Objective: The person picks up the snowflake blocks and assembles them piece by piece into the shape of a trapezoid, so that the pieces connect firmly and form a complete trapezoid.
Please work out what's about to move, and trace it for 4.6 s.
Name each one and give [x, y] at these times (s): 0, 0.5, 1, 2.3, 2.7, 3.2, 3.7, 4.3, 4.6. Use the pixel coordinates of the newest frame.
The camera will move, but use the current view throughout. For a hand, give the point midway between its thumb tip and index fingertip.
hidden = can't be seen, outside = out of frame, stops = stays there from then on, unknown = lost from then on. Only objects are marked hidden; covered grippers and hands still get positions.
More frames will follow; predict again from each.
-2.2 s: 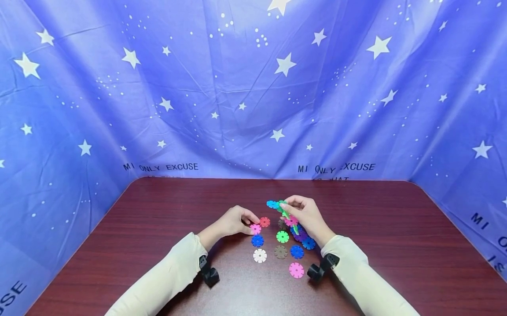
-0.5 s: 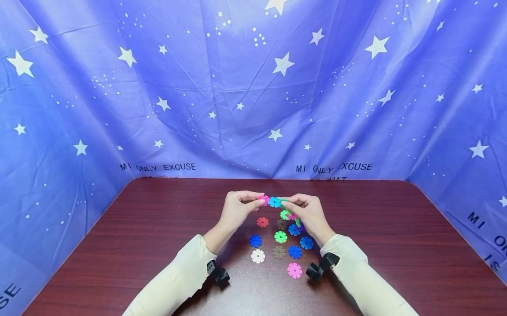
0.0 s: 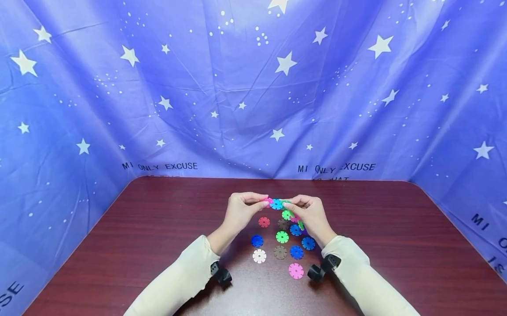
chain of multicolored snowflake blocks: [293, 217] [295, 217] [297, 212] [296, 213] [295, 216] [294, 217] [294, 216] [300, 221] [309, 227]
pink snowflake block: [269, 202] [270, 203] [273, 197] [273, 199] [269, 201] [268, 201] [269, 201] [276, 203] [283, 202]
red snowflake block: [265, 222] [265, 222] [265, 222] [259, 211] [256, 201] [257, 201] [259, 201] [268, 202] [274, 203]
left hand: [271, 201] [272, 201] [267, 216] [265, 208] [260, 197] [261, 197] [263, 196] [272, 196] [278, 197]

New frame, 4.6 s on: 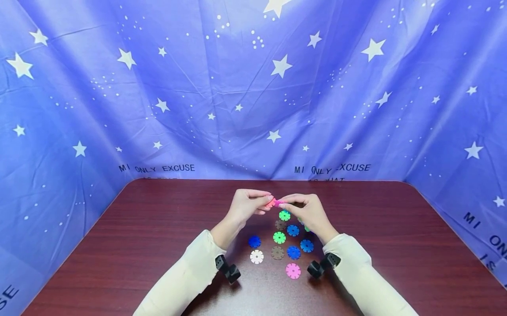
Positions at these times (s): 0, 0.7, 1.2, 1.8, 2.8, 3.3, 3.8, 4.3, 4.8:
dark blue snowflake block: [254, 241] [254, 241] [254, 241] [255, 241] [251, 236] [253, 203] [258, 200] [262, 202] [265, 204]
left hand: [275, 198] [274, 197] [259, 219] [260, 240] [257, 236] [256, 202] [261, 198] [267, 199] [269, 201]

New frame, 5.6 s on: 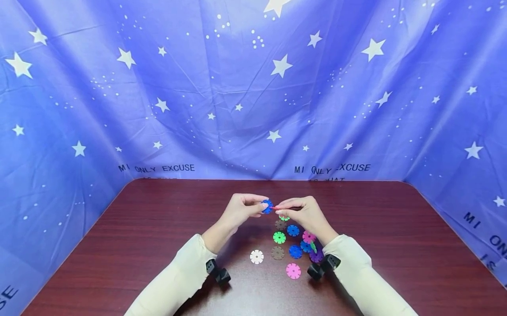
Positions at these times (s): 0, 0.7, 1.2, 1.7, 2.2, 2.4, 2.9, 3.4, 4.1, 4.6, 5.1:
chain of multicolored snowflake blocks: [307, 235] [308, 232] [303, 230] [301, 229] [300, 228] [298, 230] [293, 232] [290, 233] [292, 233] [296, 238] [283, 240]
dark blue snowflake block: [268, 206] [268, 206] [270, 203] [271, 203] [272, 200] [270, 201] [268, 201] [267, 202] [270, 200] [280, 201] [280, 202]
white snowflake block: [257, 256] [257, 256] [257, 256] [255, 257] [251, 254] [250, 252] [255, 226] [266, 217] [268, 213] [278, 214] [273, 214]
left hand: [271, 204] [260, 248] [262, 259] [261, 261] [260, 260] [259, 258] [262, 226] [270, 216] [271, 212] [281, 214] [277, 212]
right hand: [280, 211] [282, 211] [283, 211] [284, 211] [284, 210] [283, 210] [280, 210] [280, 208] [282, 205] [286, 203] [285, 201]

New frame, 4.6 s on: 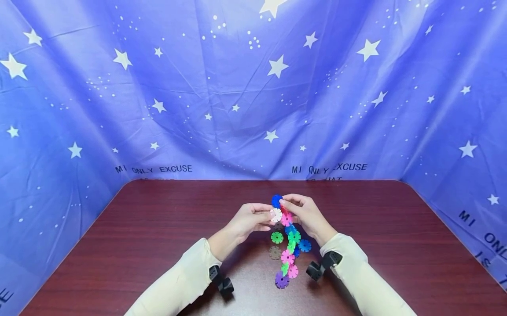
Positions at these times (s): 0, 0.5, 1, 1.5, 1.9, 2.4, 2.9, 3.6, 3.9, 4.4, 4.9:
chain of multicolored snowflake blocks: [293, 238] [280, 240] [256, 232] [254, 235] [256, 237] [265, 250] [276, 271] [275, 276] [275, 275] [273, 268] [270, 262]
pink snowflake block: [287, 219] [280, 221] [271, 221] [266, 225] [268, 225] [275, 233] [287, 253] [287, 258] [287, 256] [285, 252] [283, 248]
red snowflake block: [283, 210] [280, 211] [276, 216] [272, 222] [273, 222] [281, 226] [293, 246] [294, 252] [294, 250] [293, 246] [290, 245]
dark blue snowflake block: [277, 201] [277, 201] [276, 207] [276, 211] [276, 210] [282, 215] [294, 233] [295, 239] [295, 237] [296, 234] [295, 231]
white snowflake block: [275, 214] [271, 214] [267, 215] [266, 217] [268, 217] [274, 221] [286, 240] [288, 246] [287, 244] [287, 239] [286, 236]
brown snowflake block: [275, 253] [275, 253] [275, 253] [275, 253] [275, 253] [275, 253] [275, 253] [274, 254] [266, 251] [263, 235] [273, 236]
left hand: [279, 213] [275, 212] [272, 211] [272, 214] [273, 214] [266, 220] [275, 252] [280, 256] [271, 253] [268, 238] [276, 240]
right hand: [283, 203] [282, 201] [281, 209] [280, 216] [280, 215] [288, 219] [300, 235] [301, 242] [301, 240] [301, 236] [301, 235]

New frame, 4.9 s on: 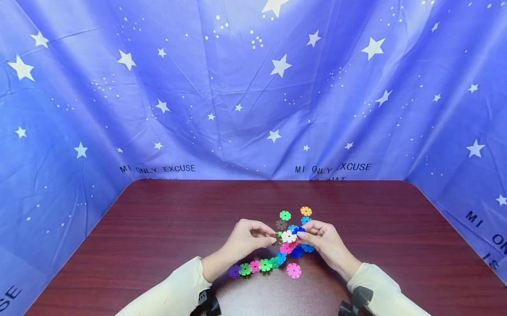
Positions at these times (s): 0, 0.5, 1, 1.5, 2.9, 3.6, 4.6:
chain of multicolored snowflake blocks: [273, 262] [273, 261] [268, 259] [267, 262] [306, 280] [292, 264] [279, 255]
pink snowflake block: [286, 248] [286, 248] [283, 248] [283, 250] [319, 264] [306, 251] [295, 246]
red snowflake block: [293, 245] [292, 245] [291, 246] [290, 247] [326, 260] [313, 249] hidden
dark blue snowflake block: [298, 232] [298, 232] [299, 236] [298, 237] [333, 244] [322, 236] [312, 236]
white snowflake block: [289, 236] [289, 236] [288, 236] [287, 238] [322, 249] [311, 239] [300, 237]
brown snowflake block: [276, 236] [279, 237] [280, 237] [281, 238] [313, 255] hidden [289, 237]
pink snowflake block: [294, 270] [294, 270] [294, 270] [294, 270] [292, 270] [270, 244] [277, 235]
left hand: [279, 240] [282, 238] [282, 237] [284, 238] [298, 273] [277, 244] [283, 231]
right hand: [304, 235] [296, 235] [290, 238] [289, 239] [324, 250] [313, 240] [300, 237]

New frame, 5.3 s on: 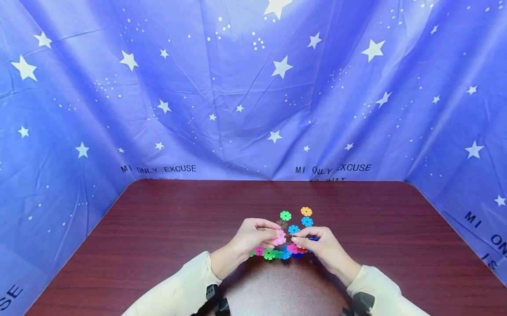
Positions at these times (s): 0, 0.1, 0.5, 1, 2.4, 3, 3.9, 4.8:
chain of multicolored snowflake blocks: [277, 254] [277, 254] [278, 255] [278, 254] [294, 264] [290, 258] stops
pink snowflake block: [294, 248] [294, 248] [294, 249] [294, 250] [311, 254] [305, 249] stops
red snowflake block: [302, 250] [302, 250] [302, 252] [302, 252] [319, 254] [312, 247] stops
dark blue snowflake block: [313, 238] [313, 238] [313, 240] [312, 241] [326, 240] [320, 232] [319, 231] hidden
brown snowflake block: [289, 239] [289, 239] [290, 241] [289, 241] [305, 244] [298, 234] [297, 231] [298, 230]
pink snowflake block: [280, 237] [280, 237] [281, 241] [281, 244] [296, 245] [290, 237] stops
right hand: [296, 241] [296, 240] [297, 243] [296, 244] [311, 245] [304, 235] stops

